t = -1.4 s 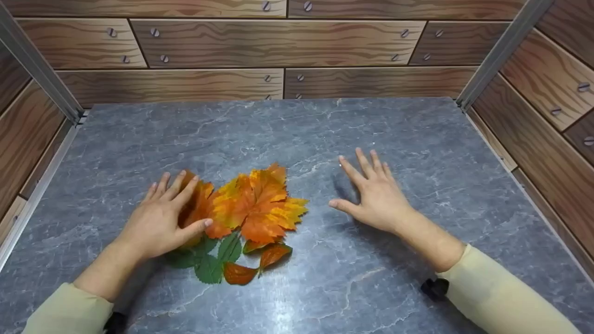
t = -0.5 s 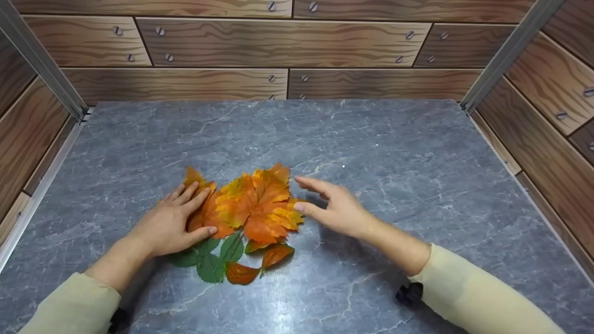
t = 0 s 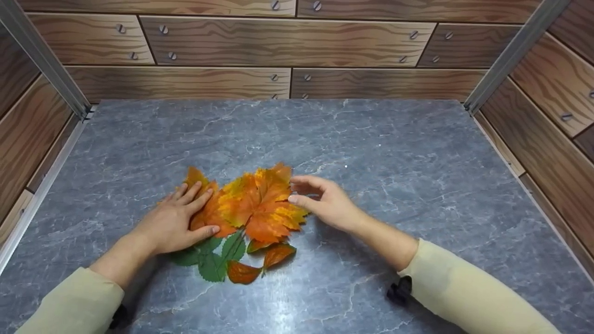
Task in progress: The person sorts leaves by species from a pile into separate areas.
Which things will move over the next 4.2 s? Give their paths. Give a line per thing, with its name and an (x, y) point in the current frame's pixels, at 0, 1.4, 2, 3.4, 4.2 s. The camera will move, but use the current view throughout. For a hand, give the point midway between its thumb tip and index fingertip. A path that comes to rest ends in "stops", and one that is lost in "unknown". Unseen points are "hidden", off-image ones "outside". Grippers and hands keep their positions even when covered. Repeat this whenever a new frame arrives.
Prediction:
orange maple leaf: (265, 204) (266, 202) (269, 201) (291, 172) (356, 127)
right hand: (299, 194) (289, 209) (292, 206) (311, 171) (378, 125)

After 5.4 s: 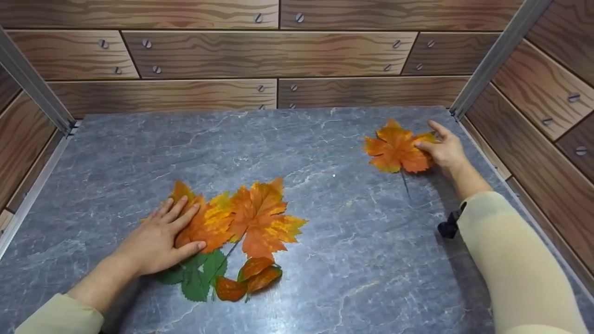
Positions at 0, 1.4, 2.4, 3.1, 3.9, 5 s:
orange maple leaf: (203, 221) (203, 221) (203, 221) (203, 221) (191, 223) (195, 219)
right hand: (426, 137) (424, 145) (406, 169) (405, 171) unknown

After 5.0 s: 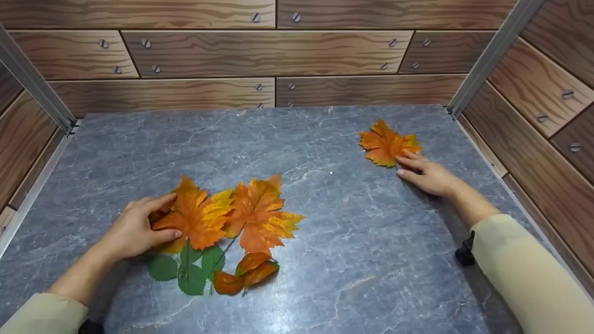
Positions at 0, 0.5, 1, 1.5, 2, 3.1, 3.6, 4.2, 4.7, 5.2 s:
orange maple leaf: (193, 215) (190, 211) (188, 201) (187, 176) (256, 133) (338, 146) (333, 151) (332, 152) (334, 154) (337, 150)
left hand: (192, 215) (193, 212) (189, 204) (190, 181) (255, 149) (341, 153) (330, 146) (328, 149) (330, 153) (332, 155)

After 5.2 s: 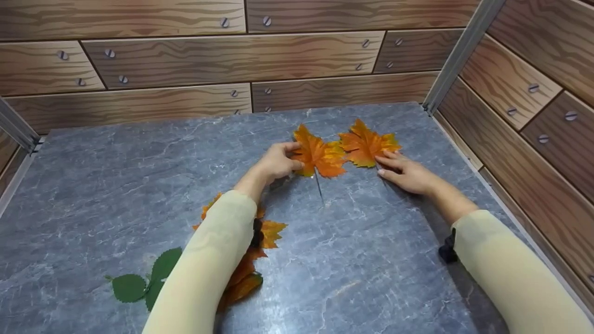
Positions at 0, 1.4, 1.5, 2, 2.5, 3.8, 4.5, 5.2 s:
orange maple leaf: (261, 233) (261, 233) (261, 233) (261, 233) (228, 234) (232, 210) (237, 159) (248, 135)
left hand: (312, 159) (258, 160) (250, 168) (233, 206) (238, 215) (232, 212) (238, 162) (253, 148)

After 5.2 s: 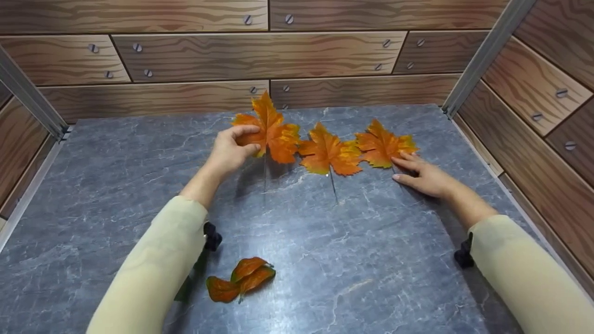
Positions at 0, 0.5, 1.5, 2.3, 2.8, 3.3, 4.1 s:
orange maple leaf: (268, 130) (268, 136) (266, 148) (264, 149) stops
left hand: (270, 144) (271, 148) (266, 159) (263, 162) (246, 164) (231, 167) (217, 225)

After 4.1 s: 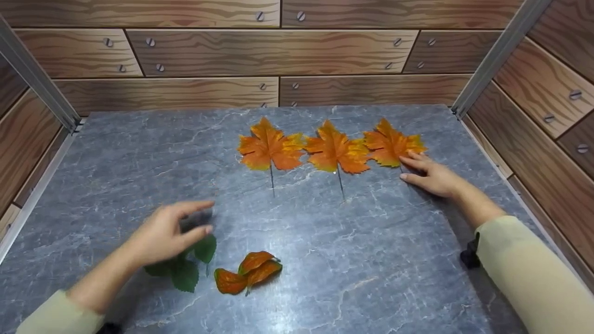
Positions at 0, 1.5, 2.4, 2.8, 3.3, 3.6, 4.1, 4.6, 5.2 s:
small orange oval leaf: (230, 282) (231, 275) (233, 280) (233, 287) (258, 252) (273, 227) (276, 214) stops
left hand: (226, 219) (243, 287) (243, 283) (245, 286) (271, 252) (285, 227) (289, 212) (285, 216) (283, 218)

